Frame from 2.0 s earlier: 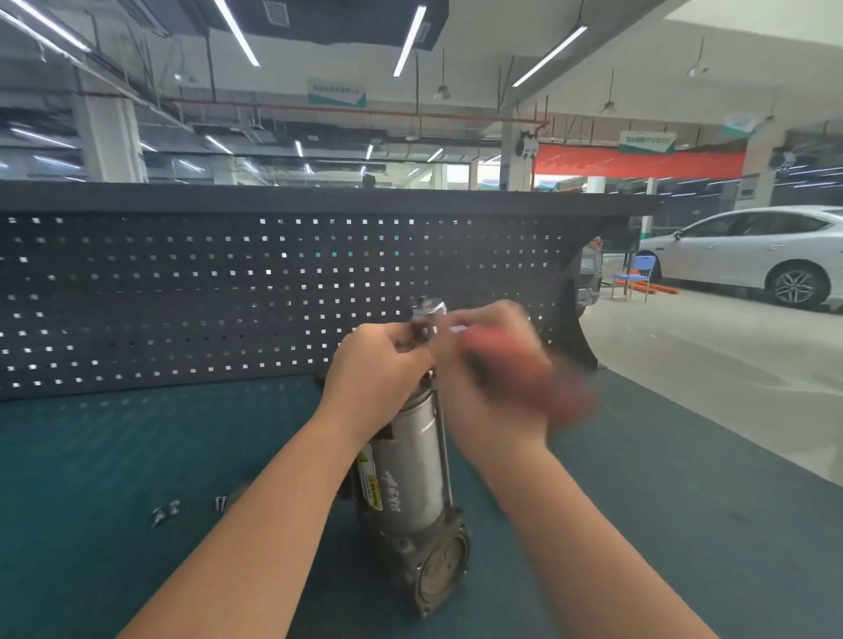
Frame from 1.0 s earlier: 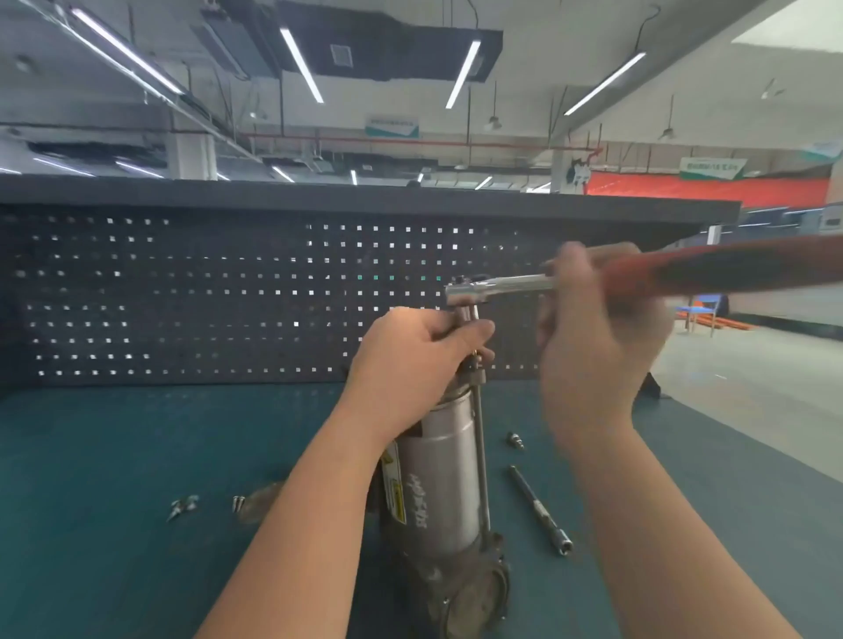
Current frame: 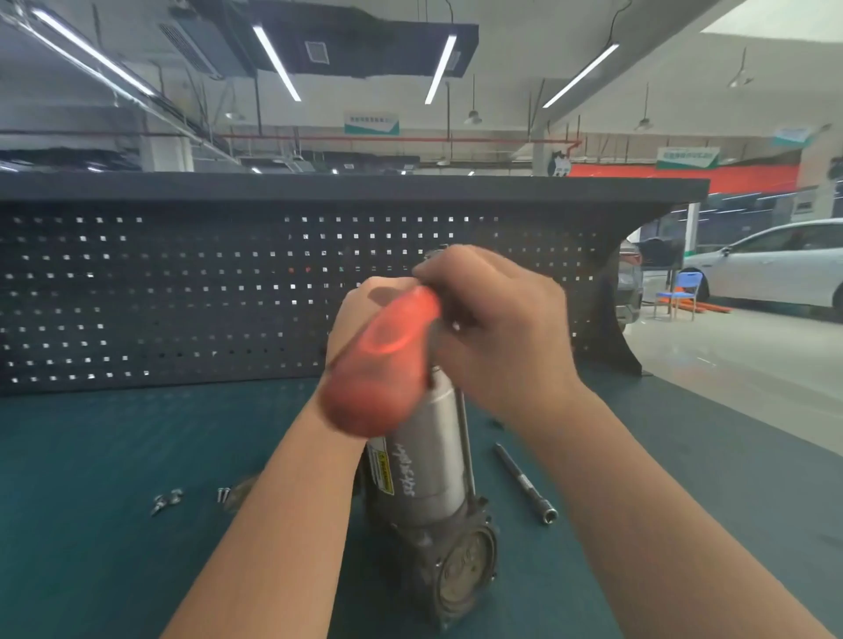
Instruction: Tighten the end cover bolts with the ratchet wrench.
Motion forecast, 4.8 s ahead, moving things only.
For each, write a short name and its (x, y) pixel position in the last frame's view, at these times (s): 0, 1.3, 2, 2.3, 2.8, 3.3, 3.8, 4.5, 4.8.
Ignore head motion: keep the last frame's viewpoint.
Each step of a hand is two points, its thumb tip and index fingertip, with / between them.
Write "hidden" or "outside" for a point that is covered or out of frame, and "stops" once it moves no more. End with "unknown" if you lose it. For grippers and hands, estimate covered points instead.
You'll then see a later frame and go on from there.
red-handled ratchet wrench: (393, 343) (586, 226) (566, 260) (522, 302) (454, 323) (490, 319) (508, 314) (570, 270) (566, 262)
metal air compressor assembly: (421, 474) (424, 459) (426, 463) (425, 464) (426, 465) (427, 463) (435, 459) (430, 459) (425, 460)
left hand: (438, 310)/(448, 308) (455, 297)/(465, 333) (470, 283)/(476, 309) (446, 283)/(453, 327) (454, 289)/(449, 331) (442, 298)/(443, 330) (435, 301)/(435, 327) (468, 272)/(476, 324) (468, 280)/(474, 313)
right hand: (413, 281)/(421, 291) (497, 219)/(489, 235) (541, 239)/(541, 259) (442, 263)/(452, 275) (428, 279)/(442, 288) (441, 280)/(434, 288) (439, 282)/(427, 280) (476, 229)/(494, 260) (544, 232)/(542, 252)

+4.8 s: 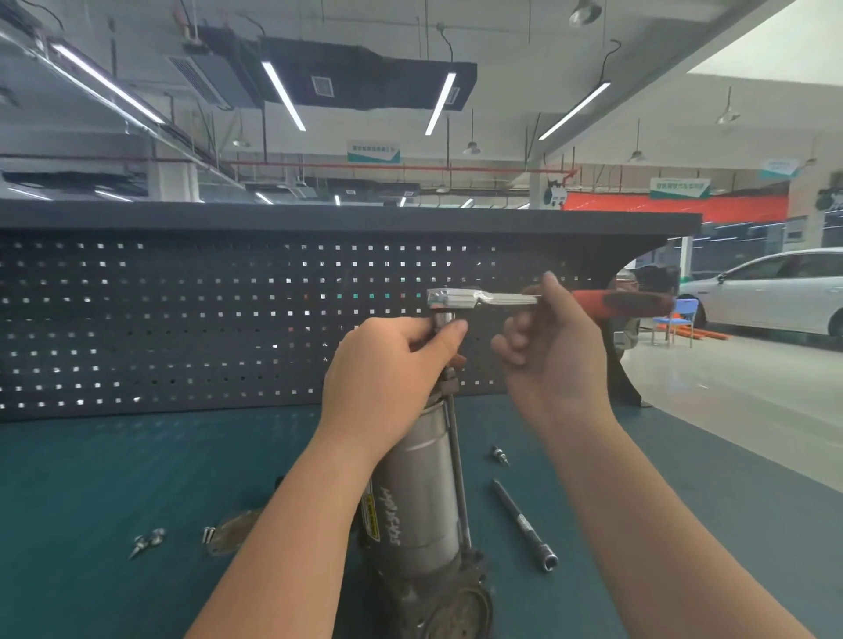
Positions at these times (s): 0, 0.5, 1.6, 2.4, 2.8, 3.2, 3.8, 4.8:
red-handled ratchet wrench: (560, 302) (556, 302) (560, 298) (528, 319) (559, 287) (584, 271) (537, 332) (575, 273)
left hand: (462, 319)/(468, 352) (465, 315)/(472, 341) (455, 325)/(465, 350) (446, 332)/(441, 368) (469, 328)/(473, 356) (470, 324)/(468, 341) (451, 333)/(455, 350) (462, 320)/(458, 368)
right hand: (538, 271)/(535, 292) (540, 278)/(543, 296) (547, 267)/(534, 286) (441, 292)/(457, 317) (467, 272)/(474, 308) (536, 250)/(534, 273) (457, 289)/(453, 319) (480, 268)/(484, 299)

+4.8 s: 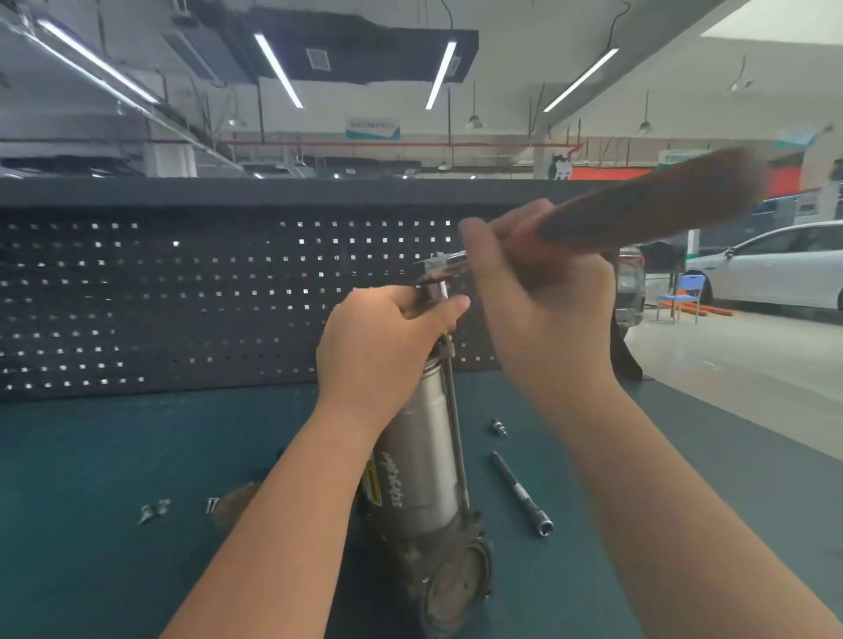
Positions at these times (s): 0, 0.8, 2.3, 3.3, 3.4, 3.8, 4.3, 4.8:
red-handled ratchet wrench: (566, 229) (558, 268) (559, 271) (576, 257) (571, 236) (578, 250) stops
left hand: (453, 286)/(450, 335) (459, 293)/(459, 321) (459, 289)/(458, 315) (464, 291)/(467, 312) (450, 304)/(461, 339) (463, 293)/(465, 309) stops
right hand: (469, 227)/(472, 259) (535, 245)/(520, 253) (529, 245)/(532, 266) (535, 232)/(533, 253) (472, 224)/(483, 267) (536, 224)/(534, 250) (539, 224)/(540, 256) (538, 224)/(542, 256)

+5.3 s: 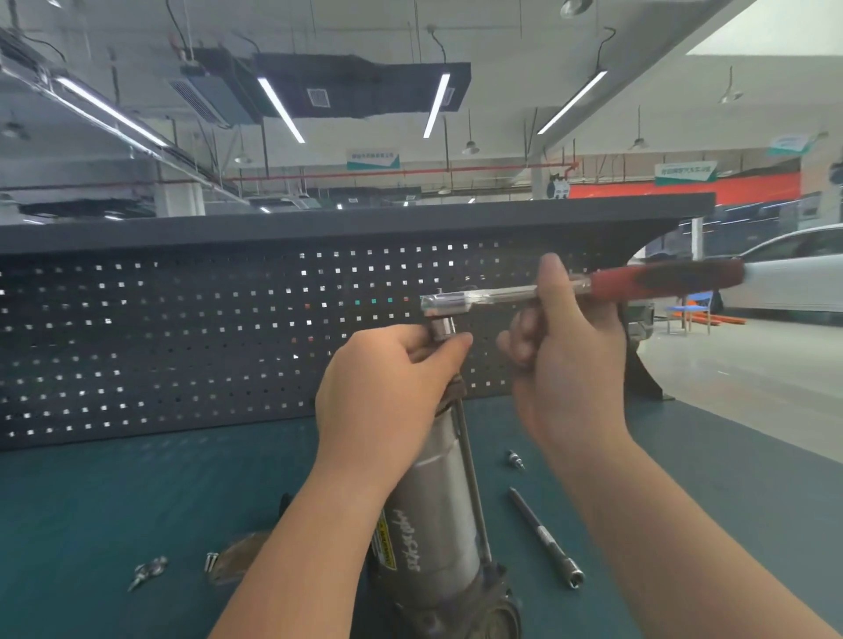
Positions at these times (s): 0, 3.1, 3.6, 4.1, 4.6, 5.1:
red-handled ratchet wrench: (590, 286) hidden (541, 305) (407, 403) (556, 296) (559, 329)

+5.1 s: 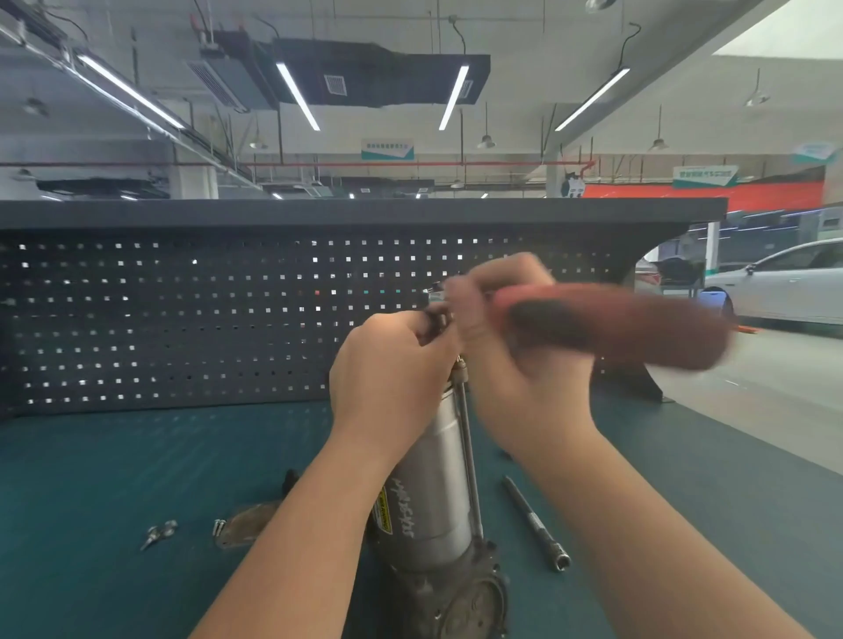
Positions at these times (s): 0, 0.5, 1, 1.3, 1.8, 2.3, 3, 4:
red-handled ratchet wrench: (553, 319) (591, 272) (602, 273) (574, 285) (569, 301) (557, 317) (607, 285) (594, 288)
left hand: (449, 323)/(453, 372) (475, 310)/(472, 338) (462, 308)/(470, 352) (469, 307)/(461, 343) (454, 314)/(446, 379) (437, 315)/(446, 384) (488, 318)/(445, 378) (468, 307)/(451, 373)
right hand: (447, 292)/(446, 322) (553, 246)/(544, 271) (549, 241)/(534, 273) (553, 257)/(535, 284) (475, 260)/(494, 306) (464, 270)/(468, 310) (522, 249)/(513, 279) (507, 256)/(495, 277)

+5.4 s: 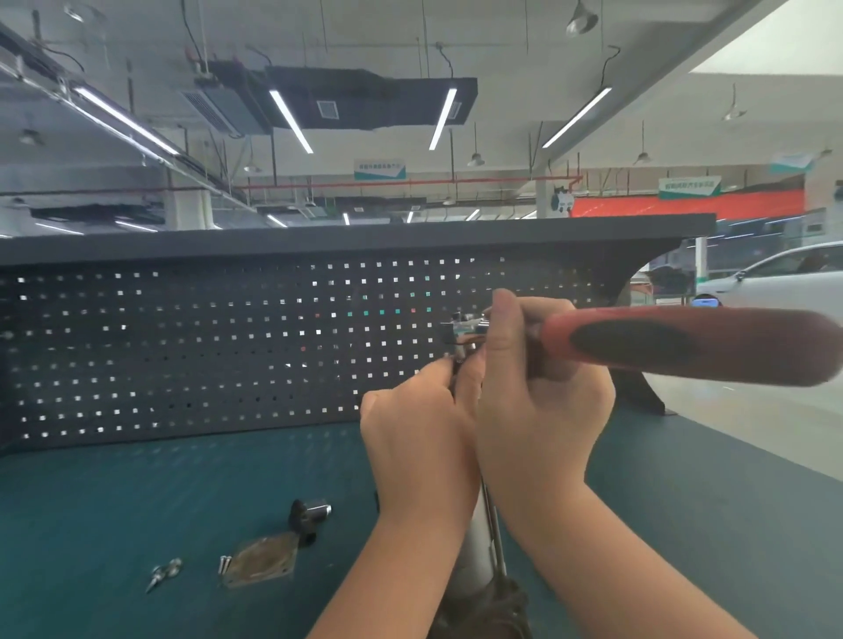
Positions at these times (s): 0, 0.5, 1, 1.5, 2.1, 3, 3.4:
red-handled ratchet wrench: (613, 341) (638, 315) (610, 333) (574, 354) (459, 417) (525, 447) (523, 447)
metal air compressor assembly: (474, 547) (445, 508) (464, 527) (445, 514) (417, 518) (449, 528) (448, 522)
left hand: (470, 359)/(460, 419) (500, 427)/(486, 383) (497, 396)/(457, 412) (455, 365)/(445, 337) (367, 389)/(414, 372) (427, 500)/(419, 377) (430, 508)/(428, 515)
right hand: (503, 301)/(488, 334) (578, 282)/(544, 306) (532, 293)/(520, 319) (521, 299)/(512, 325) (393, 444)/(442, 388) (459, 456)/(507, 405) (451, 454)/(507, 404)

